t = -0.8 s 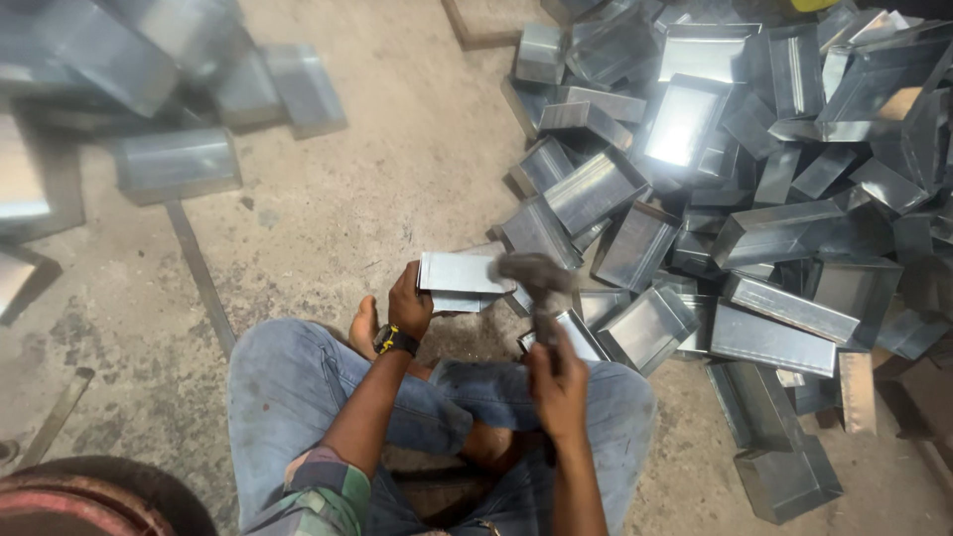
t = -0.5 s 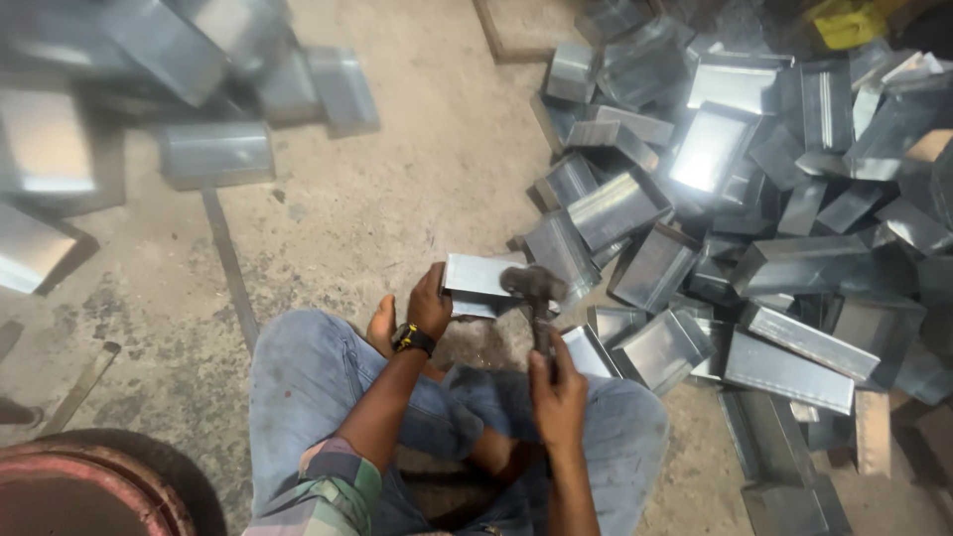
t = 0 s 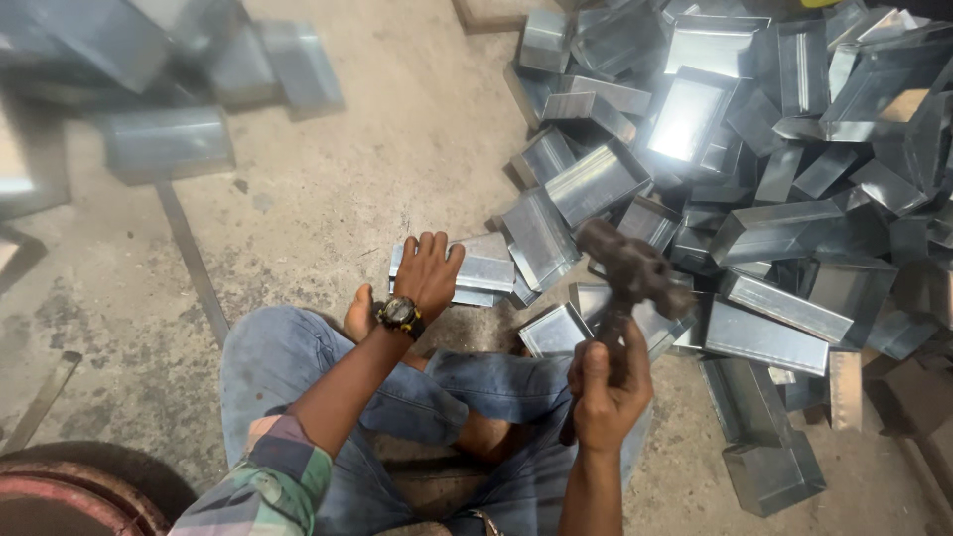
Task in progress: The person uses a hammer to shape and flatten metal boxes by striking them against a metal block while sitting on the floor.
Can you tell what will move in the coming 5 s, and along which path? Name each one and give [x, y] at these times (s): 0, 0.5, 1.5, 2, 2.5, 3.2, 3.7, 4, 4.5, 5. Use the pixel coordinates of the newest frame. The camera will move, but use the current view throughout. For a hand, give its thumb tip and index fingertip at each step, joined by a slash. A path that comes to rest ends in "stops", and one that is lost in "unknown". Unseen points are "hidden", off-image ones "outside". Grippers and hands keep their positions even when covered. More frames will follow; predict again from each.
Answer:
ball-peen hammer: [619, 305] [644, 304] [627, 281] [533, 285] [561, 303] [559, 290] [585, 300] [549, 293] [566, 305] [570, 286]
shiny sheet-metal box: [453, 271] [447, 269] [439, 272] [436, 264] [434, 301] [444, 260] [437, 264] stops
left hand: [449, 268]/[451, 259] [450, 276]/[445, 256] [438, 277]/[438, 258] [433, 270]/[436, 253] [446, 276]/[418, 264] [442, 265]/[446, 242] stops
right hand: [598, 343]/[614, 309] [581, 307]/[573, 300] [596, 332]/[621, 303] [522, 330]/[543, 301] [565, 352]/[586, 316] [559, 329]/[575, 299] [565, 329]/[590, 295] [547, 345]/[558, 314] [557, 355]/[571, 321] [557, 331]/[573, 302]

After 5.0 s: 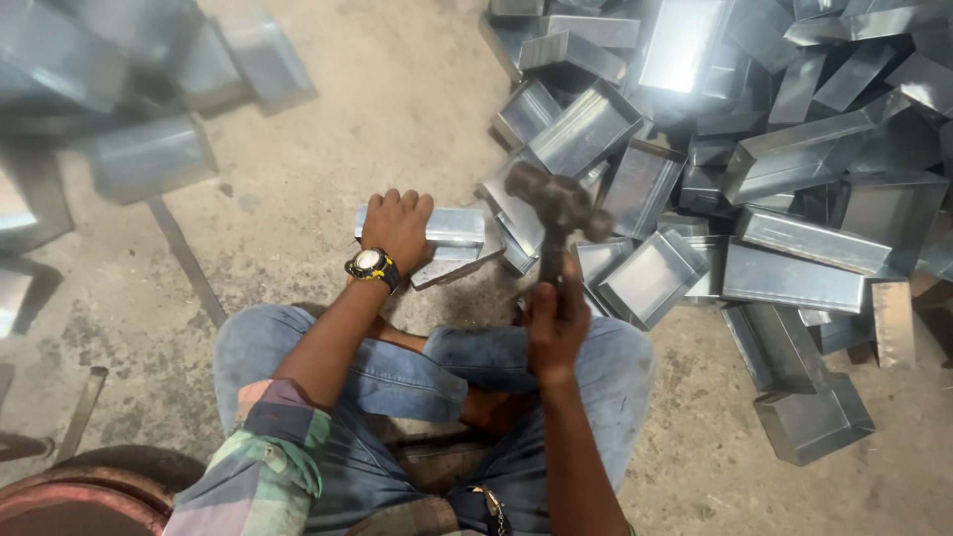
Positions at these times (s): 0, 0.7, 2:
ball-peen hammer: [554, 238] [524, 266] [516, 300]
right hand: [545, 287]/[560, 255] [531, 298]/[539, 287] [517, 319]/[527, 307]

